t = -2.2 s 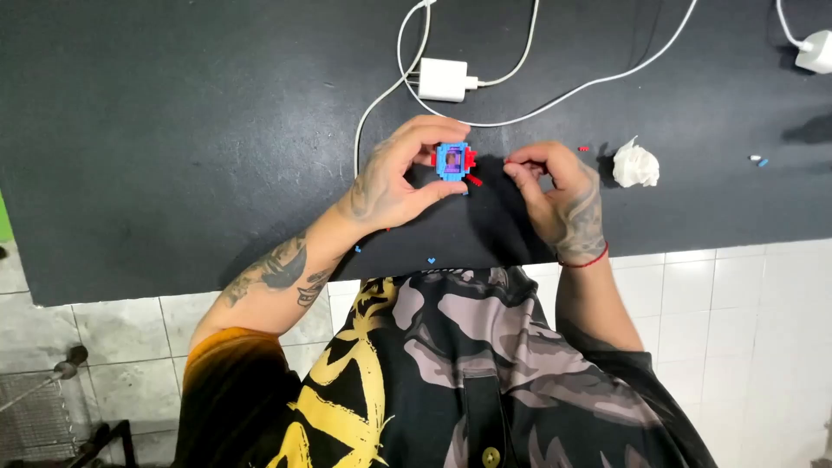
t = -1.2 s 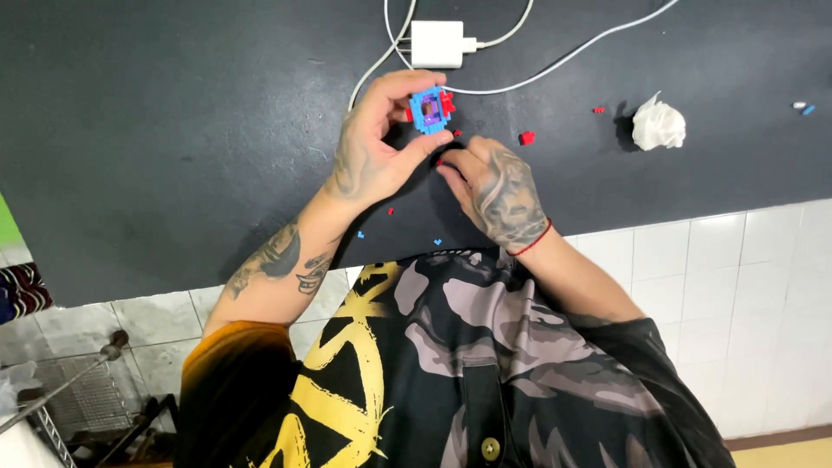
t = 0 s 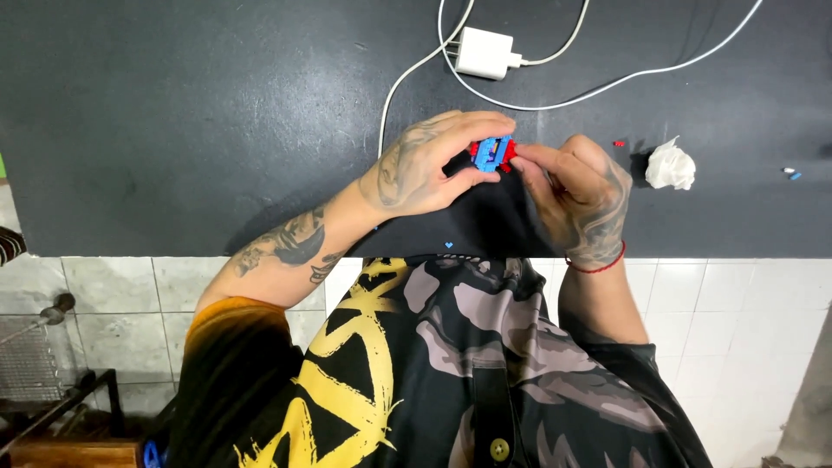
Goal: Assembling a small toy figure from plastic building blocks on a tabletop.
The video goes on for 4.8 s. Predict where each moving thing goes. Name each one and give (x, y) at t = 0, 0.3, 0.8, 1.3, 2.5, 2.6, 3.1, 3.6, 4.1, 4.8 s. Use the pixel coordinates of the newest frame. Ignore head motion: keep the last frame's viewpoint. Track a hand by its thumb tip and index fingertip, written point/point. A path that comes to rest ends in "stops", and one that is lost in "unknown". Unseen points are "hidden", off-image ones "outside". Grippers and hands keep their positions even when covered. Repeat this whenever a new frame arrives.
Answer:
blue, purple and red block figure: (491, 153) (496, 156) (500, 181) (498, 163) (490, 130) (492, 130) (488, 140) (487, 144) (488, 129) (484, 131)
chunky red block piece: (569, 165) (569, 165) (569, 165) (569, 165) (539, 163) (536, 166) (524, 134) (514, 142) (509, 132) (504, 124)
tiny red block: (512, 152) (517, 154) (522, 177) hidden hidden hidden hidden hidden hidden hidden
short red block: hidden hidden hidden hidden hidden (574, 165) (565, 143) hidden hidden hidden
left hand: (502, 176)/(513, 125) (506, 180)/(516, 131) (508, 195)/(525, 165) (509, 182)/(522, 145) (497, 158)/(508, 116) (503, 161)/(510, 104) (502, 171)/(508, 108) (502, 173)/(508, 111) (497, 155)/(505, 107) (466, 116)/(512, 113)
right hand: (518, 157)/(518, 145) (517, 160)/(521, 149) (514, 190)/(514, 166) (530, 185)/(523, 148) (538, 169)/(549, 164) (525, 169)/(540, 158) (525, 136)/(534, 120) (522, 142)/(529, 131) (507, 142)/(525, 113) (484, 143)/(504, 103)

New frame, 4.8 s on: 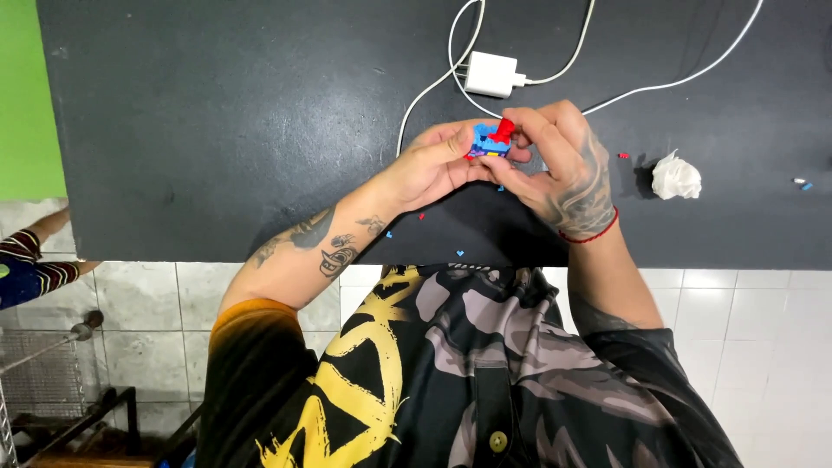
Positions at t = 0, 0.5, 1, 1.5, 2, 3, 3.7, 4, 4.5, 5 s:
blue, purple and red block figure: (489, 140) (487, 132) (481, 128) (486, 131) (457, 102) (479, 138) (478, 147) (477, 149) stops
chunky red block piece: (504, 127) (500, 109) (486, 102) (493, 114) (459, 88) (495, 121) (491, 136) (490, 143) stops
short red block: hidden (560, 138) (558, 158) (557, 173) (591, 181) hidden (541, 154) (531, 157) (526, 160) (524, 161)
tiny light blue block: (501, 189) (501, 189) (501, 189) (501, 189) (501, 189) (534, 165) (505, 146) (502, 150) stops
left hand: (472, 126)/(516, 124) (463, 109)/(520, 125) (455, 106)/(513, 118) (461, 124)/(510, 111) (460, 120)/(465, 80) (486, 146)/(497, 126) (489, 146)/(503, 133) (484, 151)/(495, 131) stops
right hand: (490, 152)/(507, 114) (494, 167)/(546, 77) (568, 155)/(572, 130) (558, 179)/(559, 152) (592, 184)/(580, 177) (538, 170)/(542, 171) (512, 149)/(511, 151) (508, 154)/(507, 152) stops

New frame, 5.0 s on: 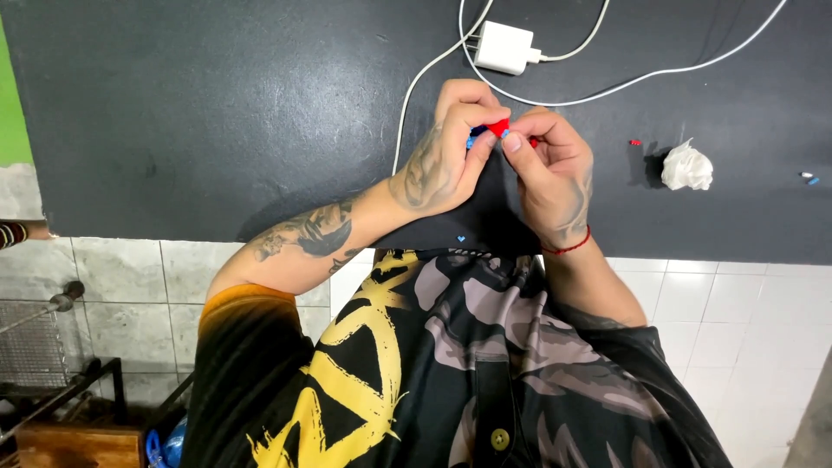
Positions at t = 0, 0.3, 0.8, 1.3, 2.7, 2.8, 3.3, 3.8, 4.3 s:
blue, purple and red block figure: (484, 133) (489, 133) (468, 92) (481, 122) (481, 175) (481, 176) (483, 168) (483, 170) (488, 176)
chunky red block piece: (499, 126) (502, 127) (485, 83) (503, 121) (501, 192) (501, 194) (505, 178) (505, 175) (512, 179)
tiny light blue block: (506, 133) (509, 136) (488, 90) (500, 128) (498, 198) (498, 199) (507, 189) (509, 185) (515, 186)
tiny light blue corner block: (462, 238) (462, 238) (492, 206) (528, 167) (514, 192) (512, 196) (519, 183) (519, 178) (518, 170)
left hand: (488, 133)/(501, 112) (493, 133)/(508, 113) (486, 95)/(484, 77) (502, 132)/(504, 119) (498, 197)/(510, 185) (498, 202)/(513, 189) (504, 187)/(510, 160) (505, 180)/(507, 160) (511, 185)/(507, 176)
right hand: (511, 137)/(510, 136) (526, 136)/(521, 122) (460, 239)/(466, 226) (529, 173)/(536, 164) (502, 201)/(513, 183) (501, 203)/(511, 190) (522, 178)/(522, 185) (525, 178)/(525, 177) (524, 182)/(528, 159)

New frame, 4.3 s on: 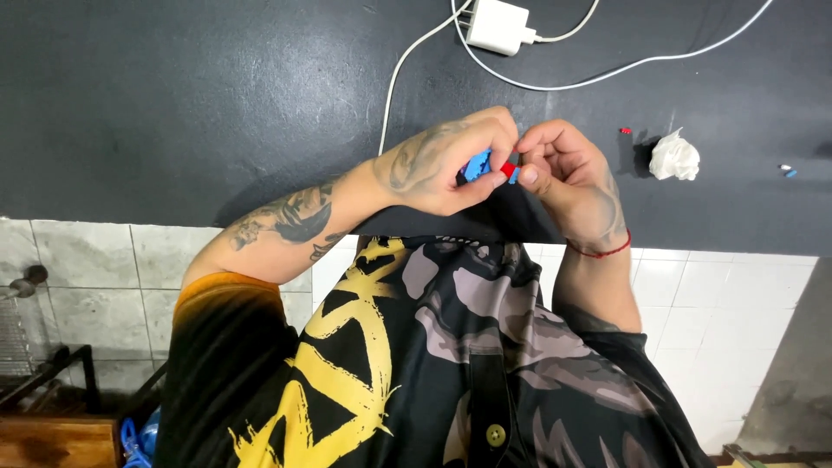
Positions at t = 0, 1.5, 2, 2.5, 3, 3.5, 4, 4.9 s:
blue, purple and red block figure: (484, 165) (448, 76) (449, 74) (451, 78) (472, 87) (484, 99) (478, 101) (462, 79)
chunky red block piece: (508, 169) (463, 66) (464, 64) (463, 68) (483, 92) (497, 111) (491, 115) (472, 88)
tiny red corner block: (413, 187) (413, 187) (413, 187) (413, 187) (413, 187) (413, 187) (489, 183) hidden
left hand: (507, 175)/(503, 166) (458, 55)/(466, 56) (459, 51)/(469, 53) (459, 55)/(466, 56) (483, 79)/(491, 80) (494, 99)/(501, 102) (486, 104)/(498, 104) (470, 78)/(482, 74)
right hand: (518, 172)/(523, 148) (499, 164)/(473, 164) (508, 165)/(506, 161) (418, 197)/(418, 194) (579, 149)/(576, 142) (634, 129)/(628, 129) (484, 185)/(485, 181) (548, 170)/(548, 172)

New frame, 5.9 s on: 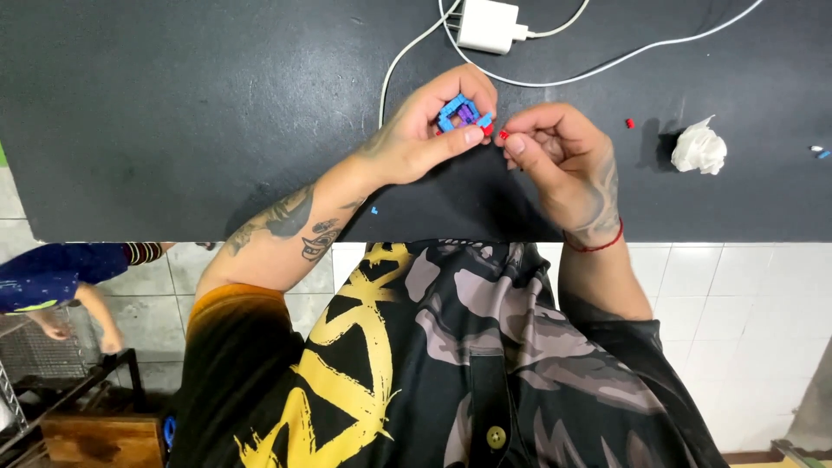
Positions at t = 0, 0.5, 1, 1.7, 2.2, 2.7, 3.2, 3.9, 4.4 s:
blue, purple and red block figure: (463, 117) (465, 128) (466, 127) (466, 123) (466, 121) (464, 114) (446, 79) (443, 69) (457, 92)
chunky red block piece: (487, 130) (483, 132) (483, 128) (483, 122) (483, 120) (478, 111) (473, 80) (467, 72) (478, 100)
small red block: (493, 121) (493, 121) (493, 121) (493, 121) (493, 121) (493, 121) (493, 121) (472, 166) (456, 200)
left hand: (484, 131)/(487, 120) (487, 138)/(485, 130) (486, 134)/(488, 124) (486, 127)/(486, 118) (486, 123)/(487, 118) (479, 115)/(477, 112) (467, 82)/(463, 77) (460, 74)/(465, 69) (473, 102)/(478, 96)
right hand: (510, 138)/(510, 131) (507, 142)/(503, 135) (507, 134)/(503, 131) (506, 121)/(504, 122) (507, 118)/(507, 118) (509, 113)/(512, 112) (510, 115)/(512, 106) (439, 205)/(432, 205) (461, 203)/(457, 199)

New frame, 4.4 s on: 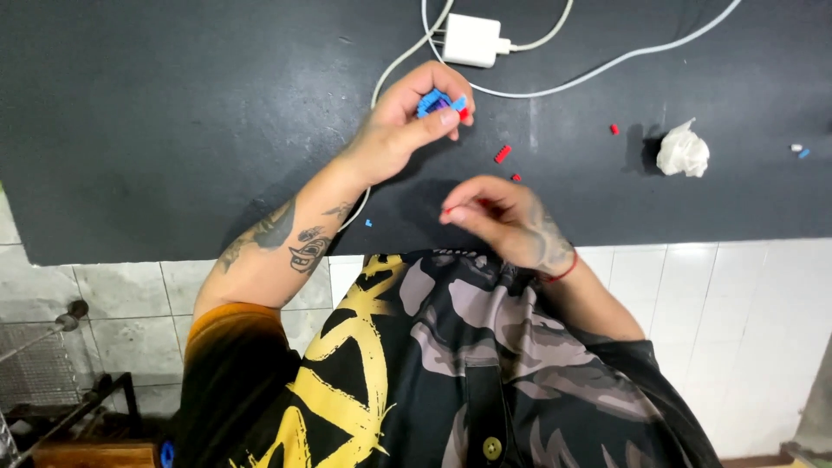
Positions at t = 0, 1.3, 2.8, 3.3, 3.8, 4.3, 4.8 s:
blue, purple and red block figure: (442, 107) (455, 135) stops
chunky red block piece: (463, 113) (471, 138) (467, 137) (467, 137) (470, 140) (472, 148) (474, 148)
small red block: (446, 211) (486, 146) (485, 139) (486, 137) (490, 144) stops
left hand: (457, 115)/(462, 109) (475, 144)/(479, 135) (469, 138)/(467, 133) (470, 140)/(466, 134) (476, 144)/(472, 137) (477, 153)/(477, 149) (476, 153)/(474, 149)
right hand: (452, 213)/(447, 209) (498, 145)/(493, 144) (494, 139)/(490, 148) (499, 136)/(491, 147) (502, 142)/(492, 142) (494, 148)/(491, 150) (491, 148)/(494, 151)

